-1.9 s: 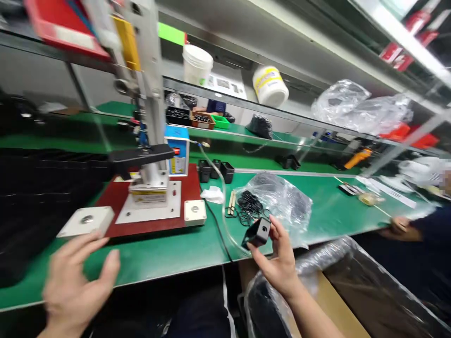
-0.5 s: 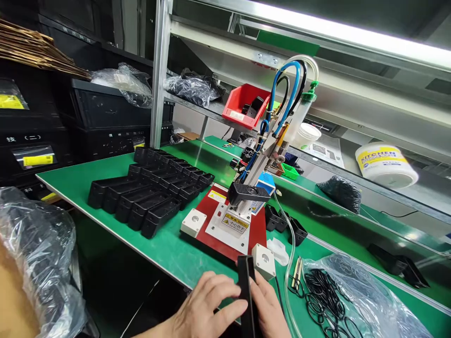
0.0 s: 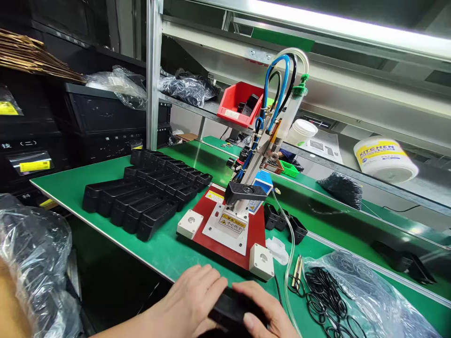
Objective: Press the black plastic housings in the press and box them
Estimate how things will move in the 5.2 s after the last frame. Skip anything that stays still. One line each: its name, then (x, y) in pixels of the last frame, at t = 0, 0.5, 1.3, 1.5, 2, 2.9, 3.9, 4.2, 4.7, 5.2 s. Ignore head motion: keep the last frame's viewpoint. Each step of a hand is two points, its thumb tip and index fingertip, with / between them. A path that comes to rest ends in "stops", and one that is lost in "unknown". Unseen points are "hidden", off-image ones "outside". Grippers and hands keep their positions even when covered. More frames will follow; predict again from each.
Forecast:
black plastic housing: (233, 308) (254, 231) (247, 185) (248, 185) (247, 187) (251, 188) (250, 189) (251, 189) (250, 189) (248, 186)
left hand: (229, 319)/(227, 292) (255, 253)/(248, 211) (240, 177)/(245, 175) (241, 178)/(245, 175) (236, 169)/(243, 175) (238, 171)/(246, 173) stops
right hand: (243, 327)/(237, 288) (261, 245)/(260, 231) (261, 186)/(254, 189) (263, 183)/(253, 187) (263, 189)/(255, 190) (267, 193)/(257, 191) (266, 194)/(258, 195) (269, 193)/(258, 195) (267, 194)/(258, 196) (259, 186)/(258, 181)

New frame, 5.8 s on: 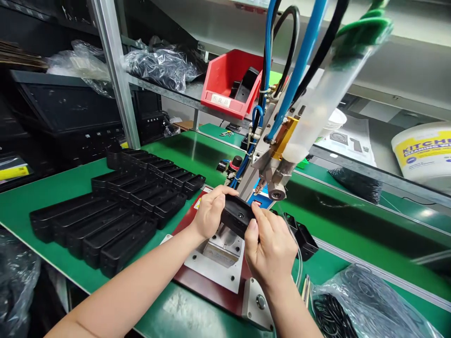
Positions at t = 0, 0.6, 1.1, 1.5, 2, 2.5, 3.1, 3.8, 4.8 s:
black plastic housing: (238, 216) (225, 223) (226, 223) (227, 217) (239, 229) (246, 228) outside outside (336, 213)
left hand: (224, 194)/(236, 196) (220, 184)/(237, 186) (227, 198)/(244, 201) (226, 197)/(244, 200) (227, 218)/(231, 192) (225, 221)/(232, 198) outside/(208, 265) outside unknown
right hand: (253, 222)/(251, 204) (251, 220)/(250, 205) (252, 219)/(247, 201) (252, 217)/(249, 203) (253, 236)/(264, 206) (256, 243)/(256, 219) outside/(255, 296) outside/(260, 319) (320, 212)/(324, 212)

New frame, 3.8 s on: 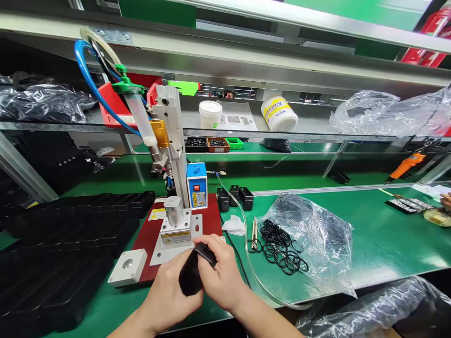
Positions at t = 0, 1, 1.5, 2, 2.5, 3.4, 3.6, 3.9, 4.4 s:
black plastic housing: (195, 269) (249, 163) (225, 176) (221, 179) stops
right hand: (198, 256)/(191, 242) (245, 172)/(248, 171) (224, 177)/(227, 178) (235, 178)/(237, 179) (251, 244)/(254, 253) unknown

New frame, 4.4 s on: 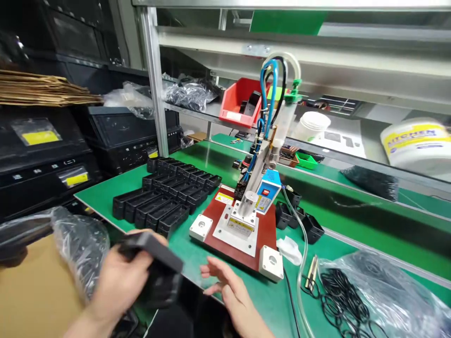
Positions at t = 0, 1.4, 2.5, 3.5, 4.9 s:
flat black plastic cover: (151, 255) (256, 200) (252, 197) (248, 194) (252, 198)
left hand: (173, 247)/(175, 246) (240, 185)/(247, 187) (240, 252)/(247, 253) (210, 261)/(216, 262) (204, 235)/(208, 227)
right hand: (225, 286)/(208, 266) (262, 205)/(260, 196) (356, 288)/(350, 280) (243, 204)/(245, 192) (269, 271)/(272, 260)

